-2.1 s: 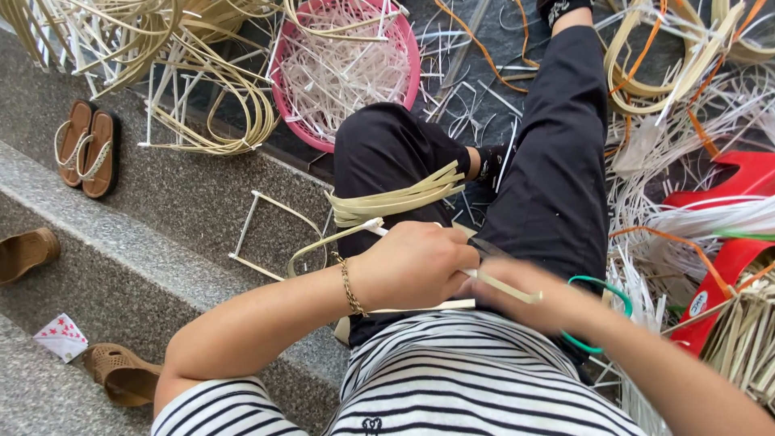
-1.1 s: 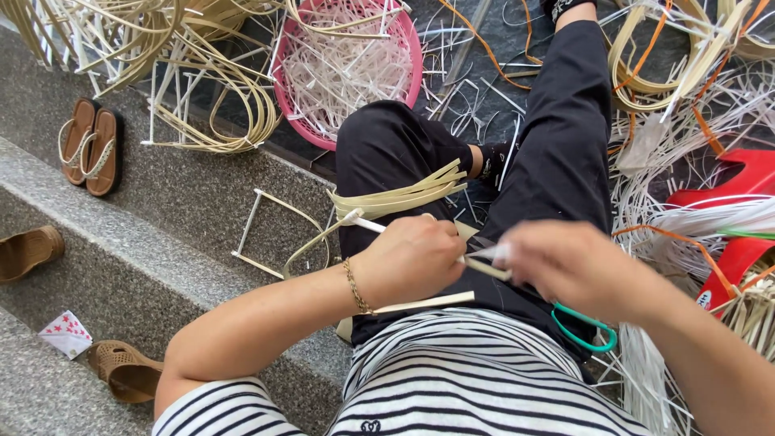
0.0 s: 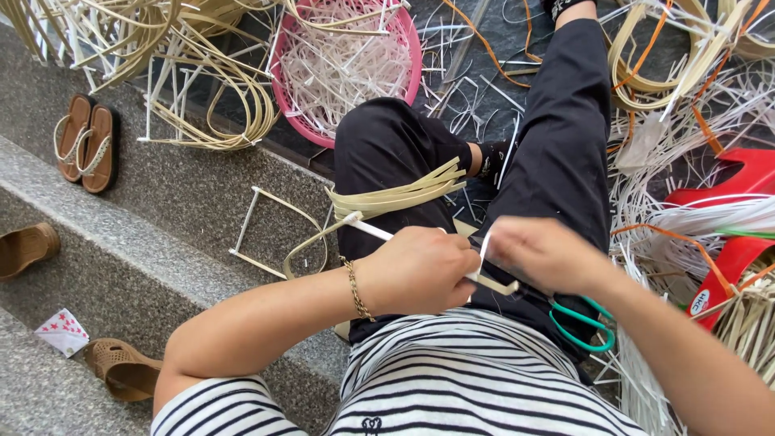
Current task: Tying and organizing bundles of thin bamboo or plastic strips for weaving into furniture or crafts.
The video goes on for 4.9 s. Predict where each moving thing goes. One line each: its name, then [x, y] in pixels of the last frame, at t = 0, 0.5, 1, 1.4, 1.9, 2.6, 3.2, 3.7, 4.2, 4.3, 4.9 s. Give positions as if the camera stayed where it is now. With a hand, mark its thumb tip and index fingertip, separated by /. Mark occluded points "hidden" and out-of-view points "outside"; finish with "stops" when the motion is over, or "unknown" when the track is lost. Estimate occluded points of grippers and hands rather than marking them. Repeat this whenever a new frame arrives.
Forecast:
U-shaped bamboo frame with white-wrapped crossbar: [380, 234] [375, 229] [378, 227] [378, 226] [384, 232] [336, 222] [371, 255] [371, 257] [370, 315] [344, 306] [350, 245]
white plastic binding strip: [484, 248] [490, 252] [472, 287] [476, 284] [477, 274] [521, 140] [413, 189] [450, 129] [397, 194] [397, 189] [447, 145]
left hand: [466, 285]/[455, 279] [464, 272]/[449, 268] [463, 267]/[450, 266] [467, 266]/[452, 264] [470, 275]/[466, 269] [447, 212]/[452, 201] [434, 224]/[447, 210] [433, 234]/[442, 225] [419, 289]/[430, 279] [414, 285]/[427, 281] [451, 253]/[441, 245]
right hand: [495, 264]/[492, 273] [500, 264]/[496, 274] [489, 306]/[478, 309] [490, 304]/[484, 309] [487, 291]/[479, 297] [477, 214]/[474, 199] [456, 247]/[438, 229] [451, 249]/[435, 234] [445, 250]/[443, 239] [433, 271]/[428, 261] [450, 198]/[452, 200]

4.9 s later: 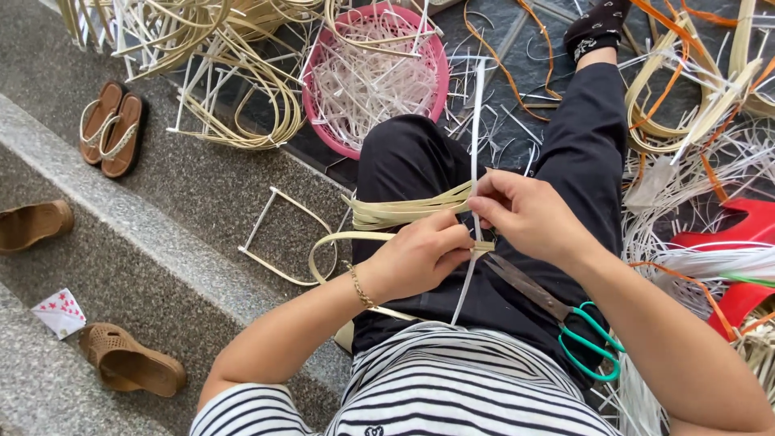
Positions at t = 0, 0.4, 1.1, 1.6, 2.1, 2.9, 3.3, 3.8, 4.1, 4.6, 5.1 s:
U-shaped bamboo frame with white-wrapped crossbar: [369, 240] [371, 258] [379, 245] [373, 246] [377, 247] [379, 249] [379, 251] [383, 246] [382, 247] [380, 252] [366, 253]
white plastic binding strip: [476, 151] [443, 333] [493, 199] [499, 321] [485, 186] [491, 238] [521, 216] [492, 247] [497, 239] [488, 252] [474, 246]
left hand: [469, 257]/[461, 248] [461, 242]/[465, 230] [483, 247]/[487, 246] [497, 256]/[488, 242] [493, 255]/[484, 253] [490, 265]/[487, 254] [489, 261]/[484, 251] [481, 253]/[481, 245] [487, 252]/[480, 240] [479, 252]/[478, 243] [462, 249]/[476, 238]
right hand: [474, 203]/[475, 206] [465, 285]/[455, 269] [500, 216]/[487, 229] [512, 290]/[499, 273] [491, 225]/[486, 239] [506, 245]/[486, 255] [528, 213]/[498, 201] [496, 246]/[508, 222] [501, 246]/[502, 220] [503, 241]/[492, 230] [475, 261]/[475, 260]

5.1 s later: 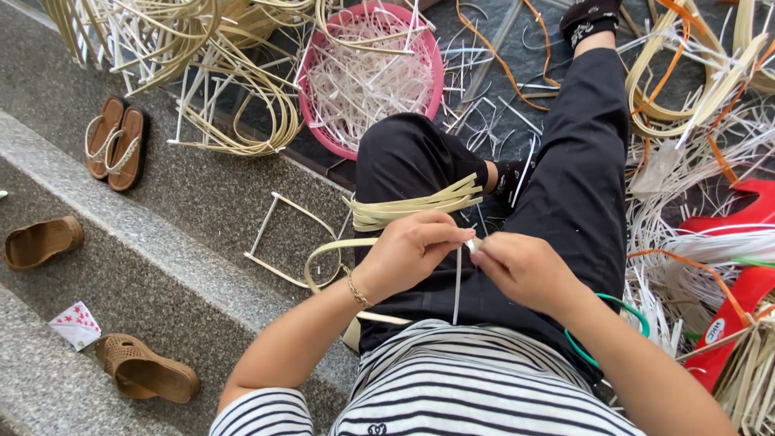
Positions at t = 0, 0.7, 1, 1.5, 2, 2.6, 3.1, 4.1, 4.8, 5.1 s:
U-shaped bamboo frame with white-wrapped crossbar: [369, 254] [469, 226] [494, 119] [509, 131] [294, 209] [296, 241] stops
green-handled scissors: [579, 317] [565, 296] [565, 316] [552, 293] [557, 282] [539, 274] [564, 297] stops
long flat bamboo strip: hidden hidden hidden hidden hidden [401, 225] [361, 285] [388, 310] [332, 270] [321, 267]
short bamboo crosspiece with bent ends: hidden hidden hidden hidden hidden hidden hidden hidden [528, 194] [526, 210]
white plastic binding strip: [472, 245] [437, 166] [505, 155] [506, 187] hidden hidden hidden hidden hidden hidden
left hand: [459, 248]/[473, 238] [433, 163]/[448, 135] [488, 170]/[490, 148] [494, 196]/[492, 178] [207, 217]/[208, 206] [352, 238]/[351, 221] [346, 177]/[335, 152] [423, 197]/[421, 168] [474, 258]/[448, 249] [463, 252]/[453, 194]
right hand: [474, 259]/[475, 259] [588, 322]/[595, 282] [565, 356]/[543, 306] [532, 318]/[530, 281] [564, 316]/[579, 274] [555, 281]/[567, 251] [450, 322]/[422, 293] outside [556, 172]/[532, 181] [552, 184]/[527, 191]

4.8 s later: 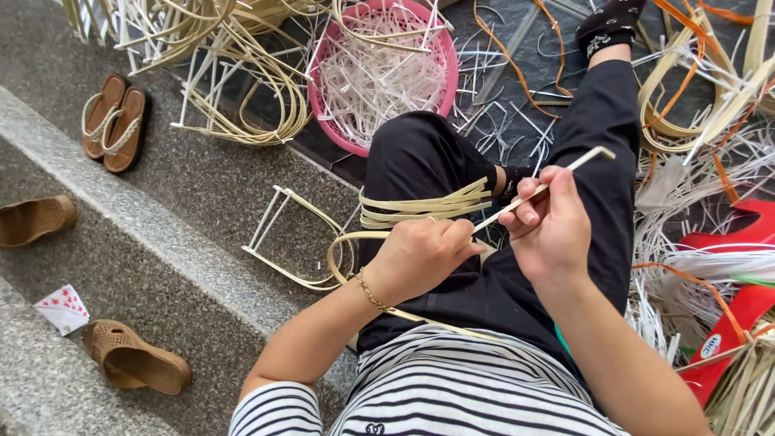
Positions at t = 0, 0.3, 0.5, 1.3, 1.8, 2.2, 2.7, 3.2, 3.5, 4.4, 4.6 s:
long flat bamboo strip: [335, 260] [326, 257] [327, 255] [355, 286] [355, 286] [336, 235] [336, 245] [336, 246] [336, 244] [352, 216] [356, 203]
short bamboo crosspiece with bent ends: [539, 191] [536, 209] [480, 237] [511, 259] [489, 267] [484, 273] [482, 275] [482, 277] [481, 278] [484, 256] [487, 249]
left hand: [482, 254]/[455, 245] [471, 247]/[465, 188] [464, 227]/[466, 190] [402, 184]/[417, 169] [392, 157]/[408, 152] [465, 196]/[465, 189] [484, 230]/[488, 222] [484, 231]/[486, 223] [486, 233]/[489, 225] [479, 215]/[485, 208] [479, 207]/[486, 200]
right hand: [568, 171]/[543, 179] [564, 183]/[538, 188] [484, 243]/[466, 238] [501, 249]/[479, 234] [487, 259]/[476, 254] [481, 266]/[471, 259] [478, 265]/[468, 261] [477, 267]/[467, 262] [477, 267]/[467, 263] [611, 219]/[609, 216] [677, 224]/[676, 225]

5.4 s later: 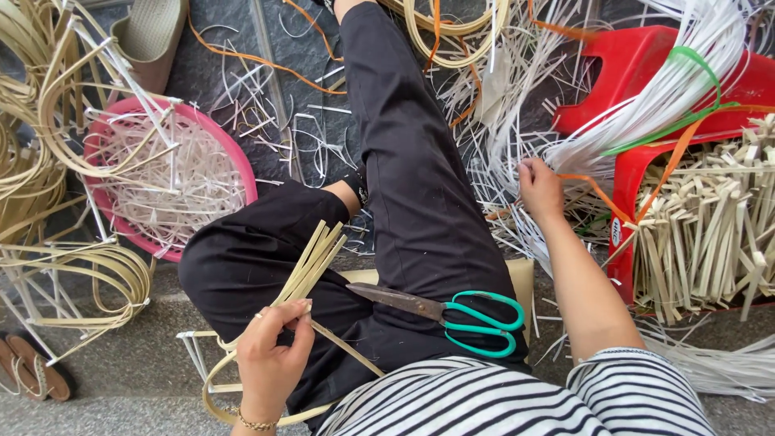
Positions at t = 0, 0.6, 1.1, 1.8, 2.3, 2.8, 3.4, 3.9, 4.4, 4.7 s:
long flat bamboo strip: [207, 394] [211, 391] [221, 378] [216, 371] [210, 379] [215, 381] [206, 396] [213, 400] [215, 416] [220, 417]
short bamboo crosspiece with bent ends: [343, 345] [349, 346] [354, 339] [351, 331] [350, 337] [353, 342] [346, 356] [354, 363] [352, 381] [363, 389]
handful of white plastic strips: [511, 115] [520, 106] outside hidden hidden hidden hidden hidden hidden hidden
left hand: [306, 315]/[303, 304] [308, 315]/[304, 305] [315, 306]/[310, 297] [309, 299]/[305, 291] [309, 304]/[306, 296] [310, 308]/[306, 303] [303, 324]/[298, 319] [317, 328]/[313, 324] [320, 345]/[314, 344] [345, 348]/[338, 349]
right hand: [518, 165]/[521, 166] [500, 169]/[523, 143] [753, 73]/[720, 99] [506, 154]/[513, 152] [539, 183]/[541, 179] [537, 160]/[535, 163] [533, 186]/[536, 181] unknown

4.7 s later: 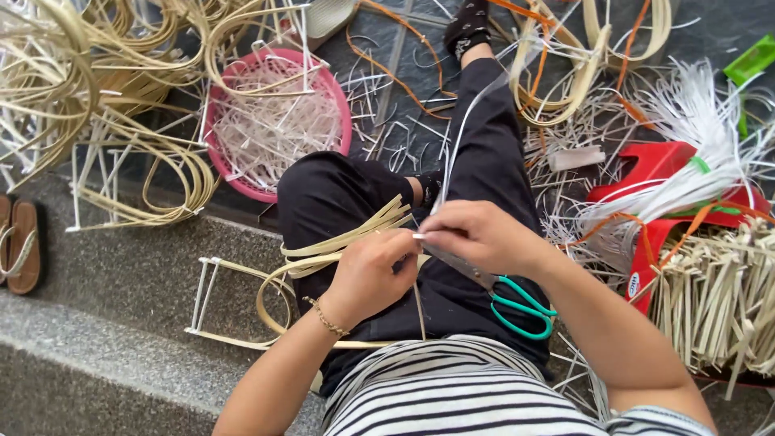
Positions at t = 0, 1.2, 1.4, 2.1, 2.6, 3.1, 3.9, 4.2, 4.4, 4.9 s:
long flat bamboo strip: [262, 300] [260, 309] [259, 309] [260, 309] [267, 309] [262, 309] [267, 324] [266, 320] [270, 312] [272, 324]
short bamboo crosspiece with bent ends: [418, 297] [416, 306] [415, 306] [419, 305] [421, 299] [419, 297] [425, 320] [419, 302] [422, 300] [433, 311]
white plastic binding strip: [454, 151] [554, 256] [565, 284] [503, 188] [446, 154] [465, 155] [467, 180] [429, 155] [405, 180] [424, 235]
left hand: [413, 259]/[411, 254] [426, 267]/[423, 257] [429, 267]/[425, 256] [431, 268]/[433, 258] [422, 259]/[426, 252] [433, 264]/[426, 259] [443, 284]/[422, 289] [416, 267]/[422, 260] [417, 261]/[422, 254] [434, 290]/[435, 281]
right hand: [435, 238]/[428, 232] [454, 275]/[457, 267] [449, 279]/[452, 272] [447, 230]/[447, 225] [433, 266]/[431, 263] [427, 264]/[435, 256] [408, 231]/[430, 234] [430, 246]/[434, 247] [427, 282]/[423, 271] [432, 245]/[446, 247]

